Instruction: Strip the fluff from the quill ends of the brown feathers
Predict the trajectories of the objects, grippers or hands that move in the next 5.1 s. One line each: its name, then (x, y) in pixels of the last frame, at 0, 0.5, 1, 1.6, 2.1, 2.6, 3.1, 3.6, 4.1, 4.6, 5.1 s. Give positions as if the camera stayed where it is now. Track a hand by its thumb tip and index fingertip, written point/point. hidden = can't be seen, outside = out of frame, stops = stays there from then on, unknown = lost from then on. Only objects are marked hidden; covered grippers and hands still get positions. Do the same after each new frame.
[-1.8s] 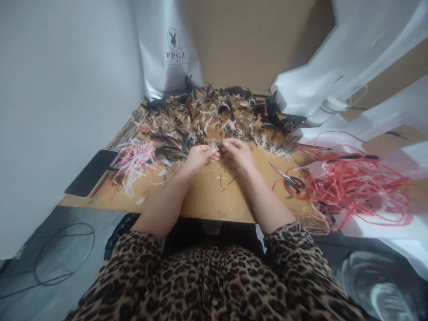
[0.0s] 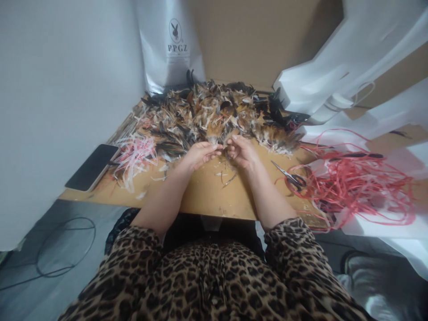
bunch of brown feathers: (213, 134) (213, 135) (214, 133) (215, 136) (220, 141) (213, 134) (214, 134) (215, 135) (215, 134) (215, 134) (206, 129)
left hand: (219, 147)/(219, 147) (219, 148)/(220, 149) (220, 145)/(220, 147) (219, 148)/(220, 150) (222, 155)/(224, 156) (219, 146)/(220, 147) (220, 145)/(221, 147) (219, 147)/(220, 147) (220, 147)/(219, 149) (221, 148)/(220, 151) (212, 140)/(213, 142)
right hand: (232, 137)/(234, 139) (228, 139)/(230, 141) (221, 143)/(224, 147) (219, 143)/(222, 146) (235, 132)/(237, 137) (234, 132)/(234, 134) (223, 141)/(225, 144) (221, 141)/(223, 145) (220, 142)/(223, 146) (220, 142)/(224, 145) (228, 145)/(229, 145)

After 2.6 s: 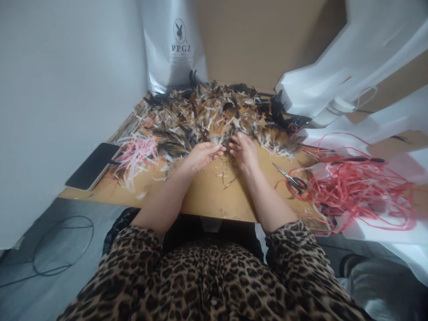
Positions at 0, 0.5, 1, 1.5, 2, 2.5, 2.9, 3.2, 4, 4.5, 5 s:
bunch of brown feathers: (216, 135) (216, 135) (217, 136) (217, 135) (218, 135) (209, 130) (208, 129) (206, 128) (216, 138) (208, 130) (207, 131)
left hand: (221, 147)/(222, 148) (222, 146)/(223, 148) (221, 148)/(223, 148) (222, 148)/(221, 150) (223, 149)/(222, 153) (215, 141)/(215, 143) (215, 140)/(214, 142) (213, 138)/(214, 140) (222, 150)/(222, 151) (213, 143)/(214, 141) (212, 144)/(214, 141)
right hand: (236, 134)/(237, 135) (225, 142)/(227, 145) (224, 142)/(226, 146) (222, 143)/(225, 147) (222, 143)/(226, 146) (230, 147)/(231, 146) (231, 147)/(230, 146) (233, 146)/(232, 145) (234, 148)/(231, 146) (227, 144)/(228, 139) (223, 148)/(225, 147)

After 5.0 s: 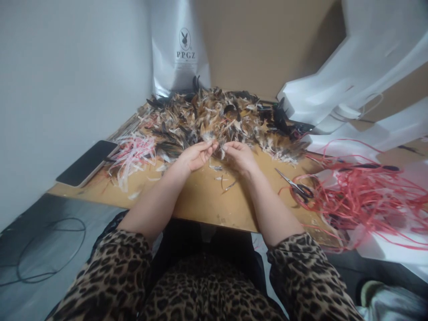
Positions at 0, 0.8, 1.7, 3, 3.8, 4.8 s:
bunch of brown feathers: (207, 130) (204, 127) (215, 136) (216, 136) (208, 130) (216, 139)
single brown feather: hidden hidden hidden hidden (219, 162) (223, 152)
left hand: (212, 144)/(214, 141) (208, 140)/(210, 137) (219, 148)/(221, 150) (222, 149)/(221, 152) (216, 141)/(214, 145) (219, 150)/(218, 152)
right hand: (222, 147)/(224, 148) (219, 156)/(221, 155) (225, 142)/(227, 146) (221, 145)/(224, 148) (224, 170)/(221, 170) (229, 156)/(228, 154)

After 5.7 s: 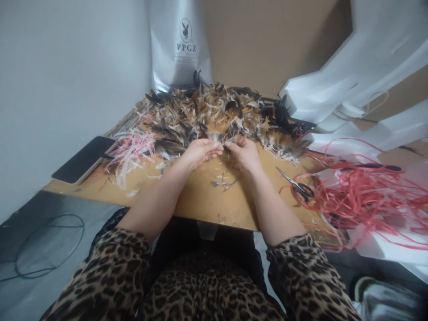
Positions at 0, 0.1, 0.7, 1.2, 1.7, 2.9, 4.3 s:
bunch of brown feathers: (215, 131) (217, 133) (218, 132) (220, 133) (201, 117) (214, 129) (200, 117)
left hand: (220, 144)/(220, 147) (221, 146)/(221, 148) (224, 147)/(223, 150) (225, 146)/(223, 150) (209, 130)/(208, 134) (219, 143)/(219, 146) (208, 130)/(206, 135)
right hand: (225, 143)/(228, 145) (224, 144)/(228, 146) (223, 142)/(227, 146) (224, 142)/(228, 144) (224, 151)/(221, 150) (221, 140)/(223, 142) (212, 158)/(212, 159)

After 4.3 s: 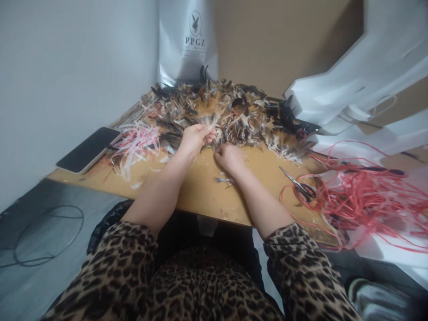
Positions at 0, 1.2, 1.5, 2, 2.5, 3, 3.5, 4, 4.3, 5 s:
bunch of brown feathers: (208, 111) (221, 125) (220, 125) (220, 126) (221, 129) (220, 126) (222, 128) (202, 111) stops
left hand: (215, 125)/(213, 130) (226, 140)/(226, 142) (226, 140)/(224, 143) (225, 141)/(224, 143) (223, 144)/(226, 142) (226, 142)/(226, 145) (229, 143)/(227, 148) (212, 123)/(212, 127) stops
right hand: (217, 154)/(217, 155) (227, 136)/(228, 137) (226, 137)/(228, 136) (228, 136)/(230, 137) (228, 138)/(231, 137) (228, 137)/(229, 138) (228, 138)/(229, 139) (229, 139)/(228, 140) (222, 142)/(224, 143) (223, 135)/(221, 133)

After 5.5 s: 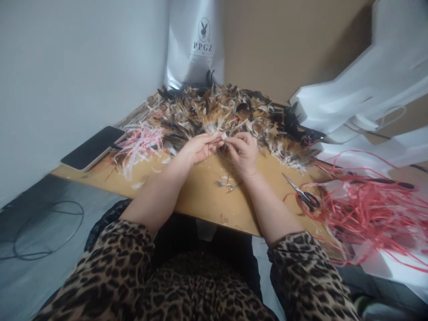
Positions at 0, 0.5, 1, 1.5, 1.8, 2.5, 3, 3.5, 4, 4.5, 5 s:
bunch of brown feathers: (213, 120) (220, 122) (220, 125) (221, 127) (224, 128) (221, 126) (221, 127) (224, 129) stops
single brown feather: hidden hidden hidden hidden hidden (252, 131) (247, 149) (232, 139) hidden hidden hidden
left hand: (220, 134)/(221, 134) (227, 137)/(220, 142) (225, 140)/(226, 141) (228, 142)/(227, 146) (227, 144)/(227, 148) (227, 141)/(226, 144) (228, 141)/(227, 145) (229, 146)/(231, 147) (229, 145)/(228, 149) stops
right hand: (229, 142)/(225, 139) (226, 141)/(227, 147) (232, 137)/(232, 138) (228, 138)/(229, 139) (228, 139)/(230, 141) (256, 139)/(255, 140) (249, 153)/(249, 154) (236, 141)/(236, 141) (232, 139)/(232, 143) stops

